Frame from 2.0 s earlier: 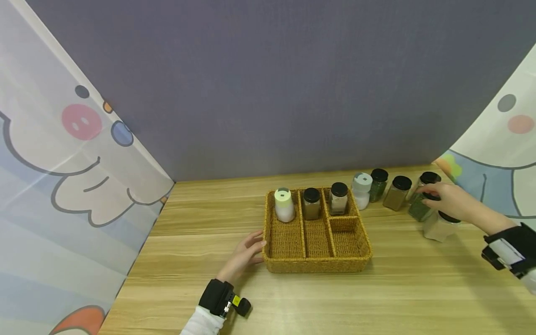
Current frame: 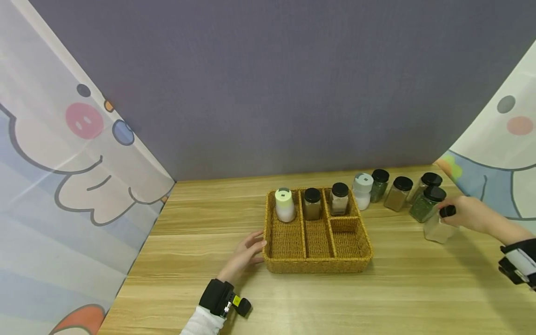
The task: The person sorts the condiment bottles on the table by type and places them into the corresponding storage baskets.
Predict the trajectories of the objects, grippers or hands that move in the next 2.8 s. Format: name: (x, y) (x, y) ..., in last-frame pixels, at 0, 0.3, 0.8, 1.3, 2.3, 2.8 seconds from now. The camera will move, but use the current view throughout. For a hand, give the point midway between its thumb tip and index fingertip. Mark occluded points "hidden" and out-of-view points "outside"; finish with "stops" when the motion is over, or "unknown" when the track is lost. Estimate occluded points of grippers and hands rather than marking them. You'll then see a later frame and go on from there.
black-lidded jar of white powder: (441, 225) (441, 224) (434, 220) (423, 214) (396, 198) (380, 194)
right hand: (446, 216) (446, 218) (440, 213) (428, 207) (397, 191) (379, 185)

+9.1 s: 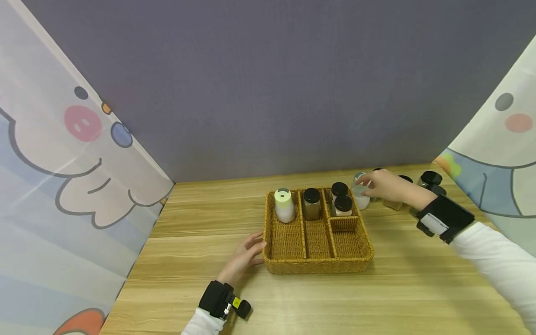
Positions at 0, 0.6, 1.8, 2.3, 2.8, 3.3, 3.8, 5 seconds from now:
black-lidded jar of green herbs: (434, 195) (434, 195) (434, 195) (434, 195) (425, 207) (424, 207) (423, 207) (414, 204)
right hand: (362, 190) (378, 183) (422, 181) (430, 185) (434, 189) (432, 192) (431, 195) (421, 192)

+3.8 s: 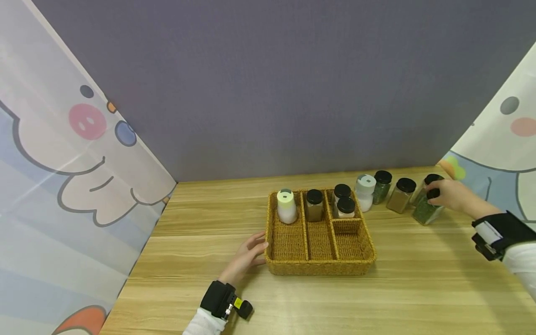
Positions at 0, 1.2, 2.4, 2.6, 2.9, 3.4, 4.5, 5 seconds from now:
black-lidded jar of green herbs: (428, 207) (419, 203) (398, 201) (395, 201) (389, 204) (379, 206) (360, 217) (358, 224)
right hand: (435, 198) (425, 195) (403, 194) (400, 195) (394, 197) (383, 200) (366, 214) (362, 220)

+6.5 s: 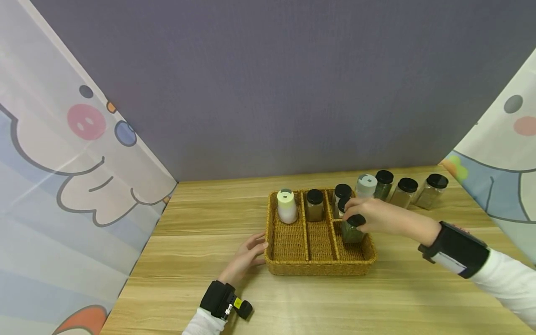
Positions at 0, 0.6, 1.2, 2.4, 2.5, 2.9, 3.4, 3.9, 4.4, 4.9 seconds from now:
right hand: (355, 230) (353, 233) (352, 235) (350, 237) (350, 237) (350, 236) (348, 235) (348, 234) (348, 231) (358, 217)

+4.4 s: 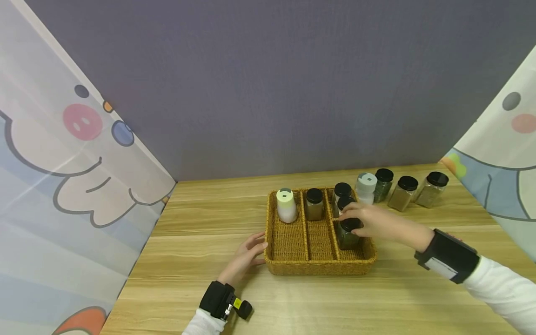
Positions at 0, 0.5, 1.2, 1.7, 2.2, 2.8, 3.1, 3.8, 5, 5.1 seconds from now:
black-lidded jar of brown spice: (403, 194) (403, 194) (403, 194) (403, 194) (403, 194) (402, 196) (401, 197) (401, 197) (404, 184) (405, 182)
right hand: (349, 231) (358, 217) (378, 192) (395, 182) (401, 182) (406, 183) (403, 183) (405, 185) (408, 171) (408, 169)

